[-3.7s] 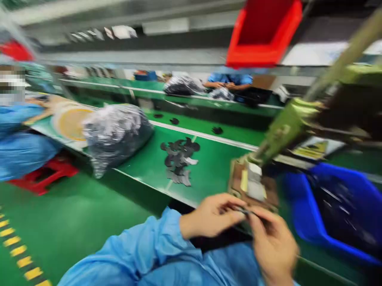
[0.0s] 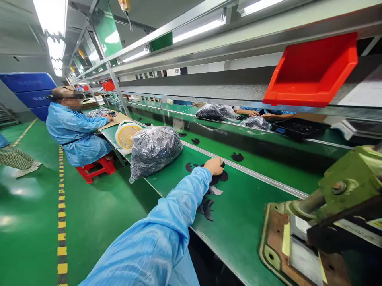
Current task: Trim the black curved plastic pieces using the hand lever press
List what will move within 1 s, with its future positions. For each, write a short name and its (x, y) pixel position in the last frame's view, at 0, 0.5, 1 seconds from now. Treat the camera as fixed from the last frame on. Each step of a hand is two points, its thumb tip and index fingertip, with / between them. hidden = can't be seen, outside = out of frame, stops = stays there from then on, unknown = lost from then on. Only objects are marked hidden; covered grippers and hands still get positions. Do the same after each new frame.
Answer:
black curved plastic piece: (223, 164) (256, 194) (265, 219)
left hand: (223, 170)/(220, 165) (270, 210)/(247, 196) (279, 225)/(266, 219)

